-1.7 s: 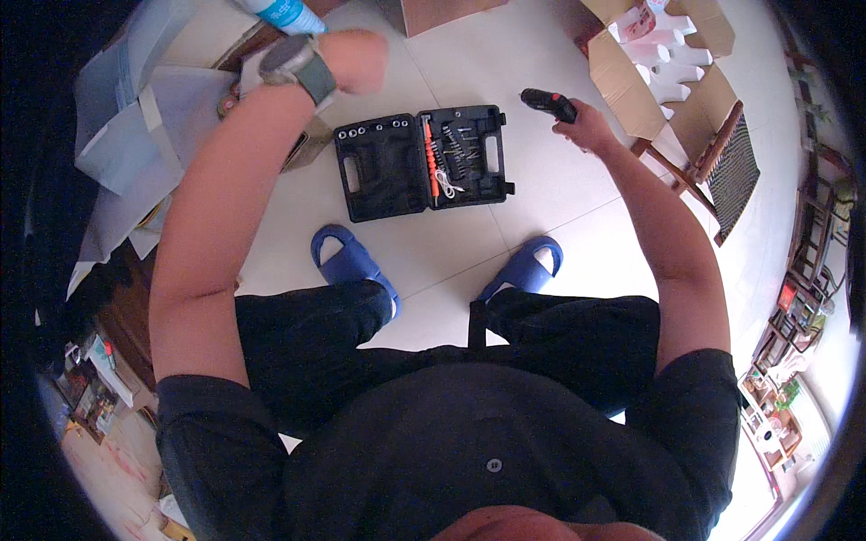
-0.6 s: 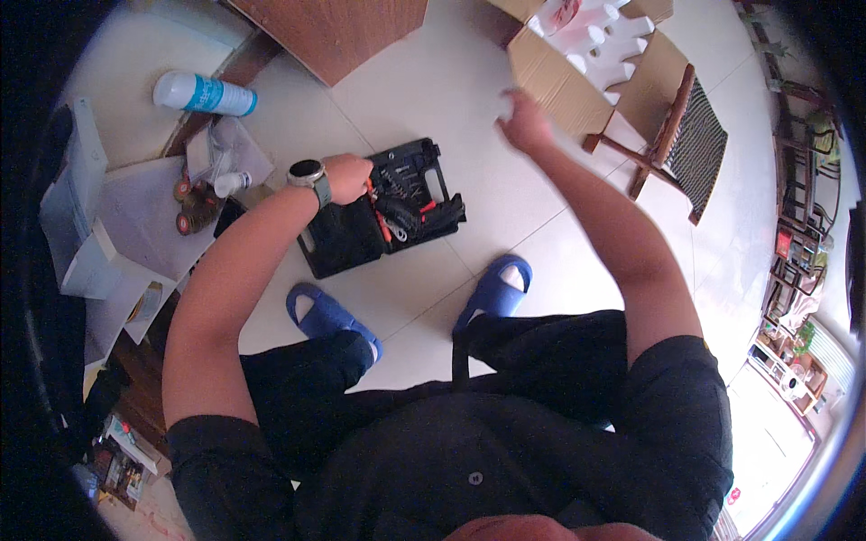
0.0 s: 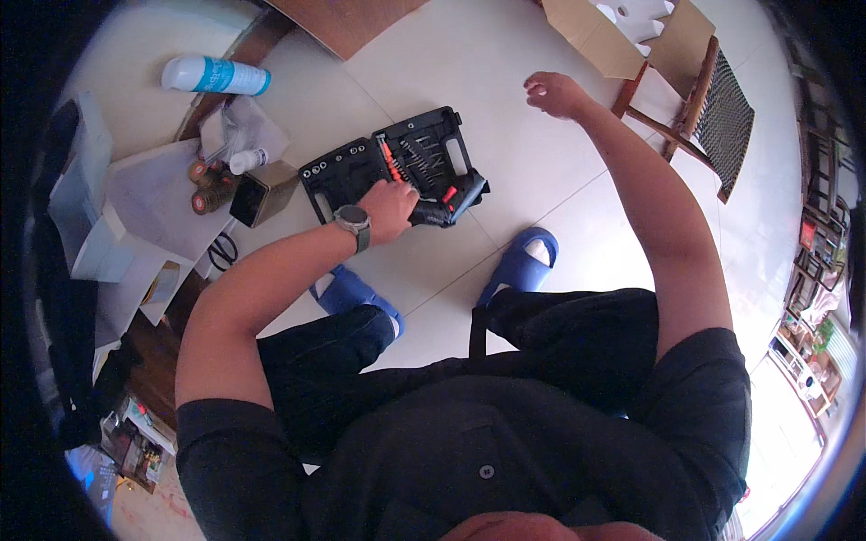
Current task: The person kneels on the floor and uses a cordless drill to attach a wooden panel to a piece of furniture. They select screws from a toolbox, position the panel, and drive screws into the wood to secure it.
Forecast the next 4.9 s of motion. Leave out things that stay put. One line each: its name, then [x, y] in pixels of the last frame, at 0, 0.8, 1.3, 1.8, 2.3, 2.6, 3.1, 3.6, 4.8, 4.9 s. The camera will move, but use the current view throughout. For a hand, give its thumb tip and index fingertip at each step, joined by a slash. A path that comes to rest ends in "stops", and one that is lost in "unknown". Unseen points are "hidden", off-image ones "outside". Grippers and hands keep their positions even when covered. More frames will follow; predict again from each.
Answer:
black and red cordless drill: [444, 207] [452, 263] [437, 248] [427, 214] [424, 211] [423, 207] [419, 200] [429, 198] [461, 285] [463, 289]
open cardboard box with white foam insert: [633, 27] [630, 8] [621, 7] outside outside outside outside outside outside outside
left hand: [407, 226]/[411, 202] [415, 268]/[415, 258] [399, 258]/[402, 239] [388, 226]/[398, 202] [383, 221]/[394, 195] [384, 212]/[398, 190] [390, 186]/[404, 168] [405, 179]/[416, 166] [426, 303]/[439, 281] [426, 309]/[439, 287]
right hand: [531, 99]/[528, 84] [619, 53]/[629, 40] [622, 54]/[619, 48] [629, 57]/[619, 54] outside [566, 7]/[559, 5] [552, 6]/[555, 10] outside [523, 111]/[523, 105] [525, 114]/[526, 108]

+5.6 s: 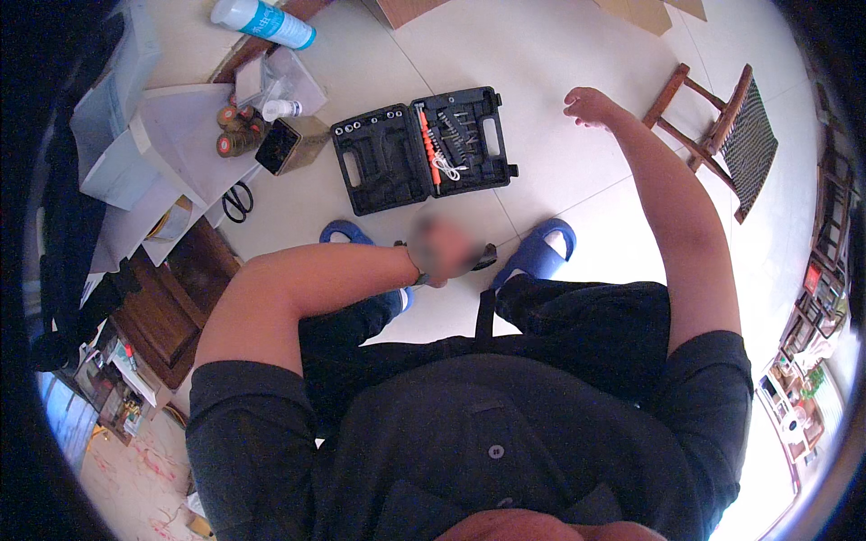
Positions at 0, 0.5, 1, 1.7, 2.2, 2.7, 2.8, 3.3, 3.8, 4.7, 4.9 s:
black and red cordless drill: [480, 257] [465, 225] [445, 183] [435, 174] stops
small metal driver bit: hidden hidden hidden [574, 100] [555, 92] [530, 91] [499, 106] [467, 140] [459, 139] hidden hidden
left hand: [438, 275]/[456, 254] [429, 231]/[444, 210] [421, 180]/[432, 164] [434, 150]/[434, 149] [437, 149]/[426, 139] [436, 144]/[426, 138] [434, 148]/[425, 143] [432, 142]/[423, 140] [428, 141]/[417, 135] [416, 128]/[413, 130] [421, 131]/[414, 132]
right hand: [565, 111]/[566, 106] [563, 112]/[564, 107] [575, 117]/[576, 115] [574, 102]/[581, 104] [552, 97]/[549, 98] [528, 89]/[523, 95] [500, 108]/[503, 110] [481, 150]/[478, 150] [472, 148]/[469, 147] [485, 103]/[484, 104] [467, 131]/[477, 124]

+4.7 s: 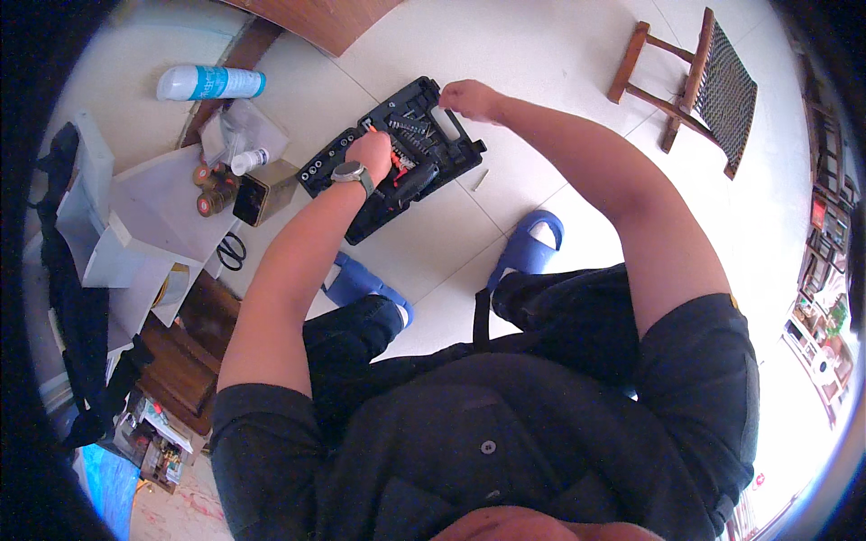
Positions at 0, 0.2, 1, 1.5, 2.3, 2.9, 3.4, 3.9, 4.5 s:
left hand: [382, 148]/[380, 150] [387, 150]/[381, 151] [389, 145]/[379, 147] [427, 119]/[428, 133] [398, 104]/[391, 99] [331, 153]/[325, 153] stops
right hand: [442, 110]/[443, 110] [432, 141]/[441, 131] [424, 124]/[439, 122] [431, 125]/[436, 134] [448, 131]/[452, 143] [434, 117]/[439, 123] [431, 107]/[442, 113] [435, 109]/[444, 118] [437, 117]/[449, 122]

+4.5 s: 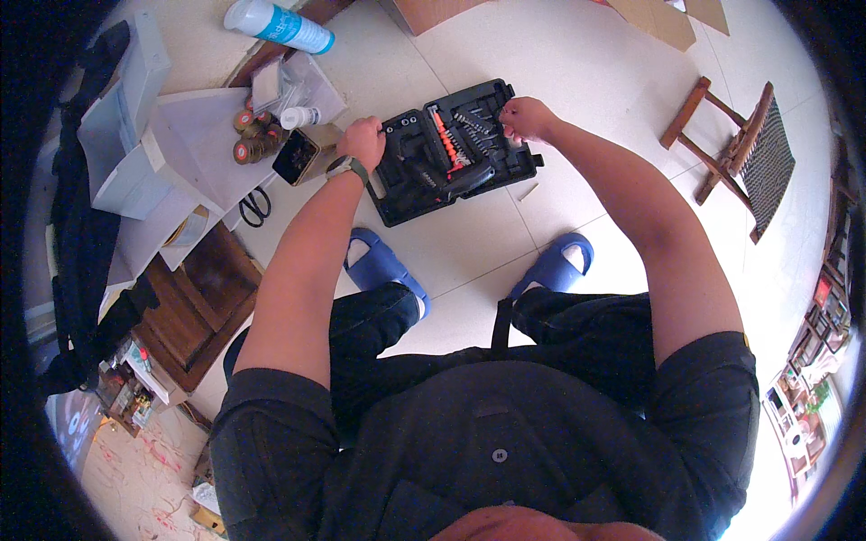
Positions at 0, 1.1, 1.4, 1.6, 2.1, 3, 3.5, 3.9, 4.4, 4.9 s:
black and red cordless drill: [451, 184] [459, 181] [459, 160] [449, 158] [415, 167] [407, 170] stops
thin pale screw: [528, 191] [528, 191] [528, 191] [528, 191] [528, 191] [528, 191] [529, 189] [506, 184] [428, 17] hidden
left hand: [380, 134]/[376, 131] [444, 199]/[443, 167] [445, 177]/[442, 144] [432, 170]/[436, 138] [412, 180]/[420, 164] [450, 193]/[446, 189] [493, 198]/[482, 195] [499, 176]/[500, 189] [419, 28]/[417, 44] outside
right hand: [498, 120]/[508, 128] [508, 136]/[514, 138] [508, 148]/[513, 152] [510, 150]/[509, 152] [498, 151]/[499, 151] [524, 208]/[524, 191] [521, 212]/[520, 206] [502, 205]/[502, 198] [498, 199]/[496, 193] [633, 136]/[627, 98]

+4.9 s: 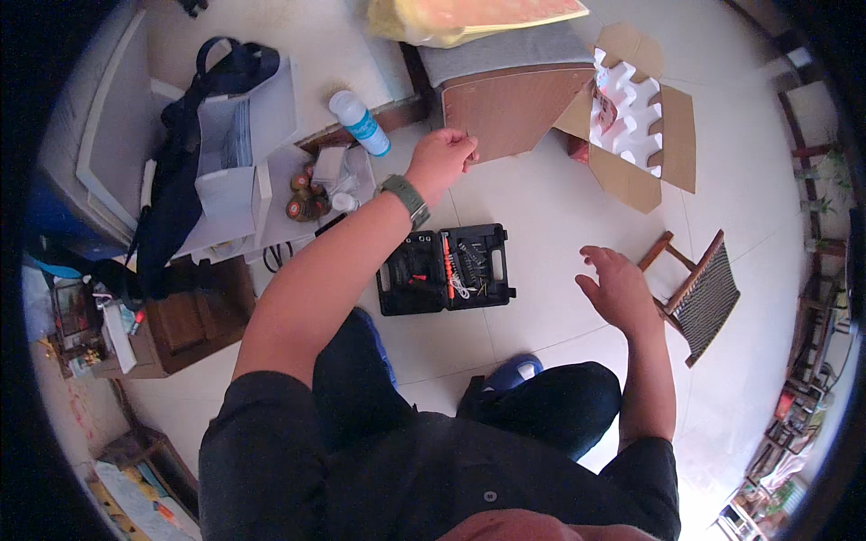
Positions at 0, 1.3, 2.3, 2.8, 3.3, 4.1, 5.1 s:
left hand: [474, 145]/[474, 153] [471, 179]/[469, 180] [426, 177]/[423, 177] [422, 173]/[417, 174] [423, 173]/[418, 175] [421, 173]/[416, 174] [416, 174]/[410, 177]
right hand: [578, 282]/[580, 255] [447, 369]/[444, 333] [519, 126]/[509, 64] [524, 126]/[508, 64] unknown

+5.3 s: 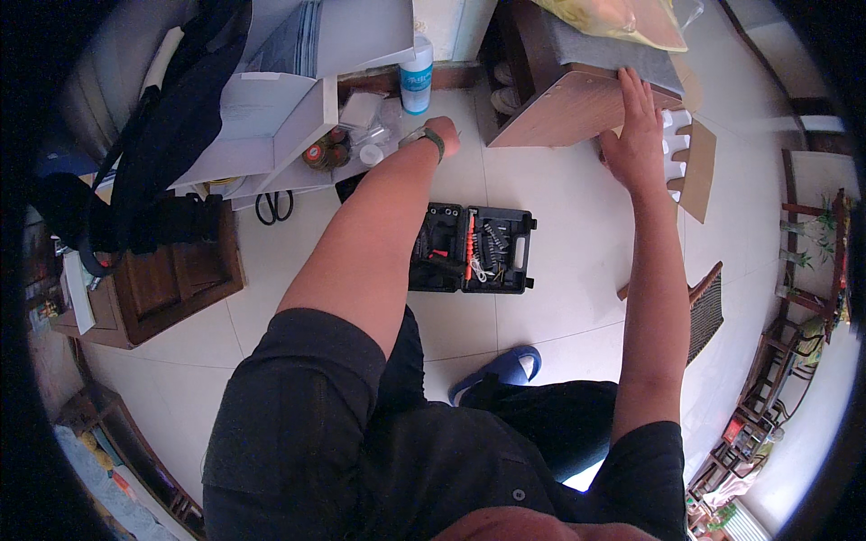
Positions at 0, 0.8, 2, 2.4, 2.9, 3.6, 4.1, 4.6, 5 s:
black and red cordless drill: [429, 257] [429, 257] [522, 198] [562, 184] [562, 182] [556, 182] stops
left hand: [450, 141]/[442, 143] [510, 159]/[505, 162] [415, 216]/[408, 211] [445, 244]/[441, 238] [459, 263]/[456, 259] [461, 238]/[454, 233] [460, 237]/[453, 232] [455, 270]/[450, 266] [463, 274]/[459, 271]
right hand: [615, 129]/[623, 72] [599, 141]/[609, 119] [484, 227]/[489, 211] [529, 184]/[524, 174] [533, 178]/[523, 173] [533, 180]/[521, 175] [536, 177]/[522, 174] [534, 172]/[521, 174] [529, 173]/[522, 173]

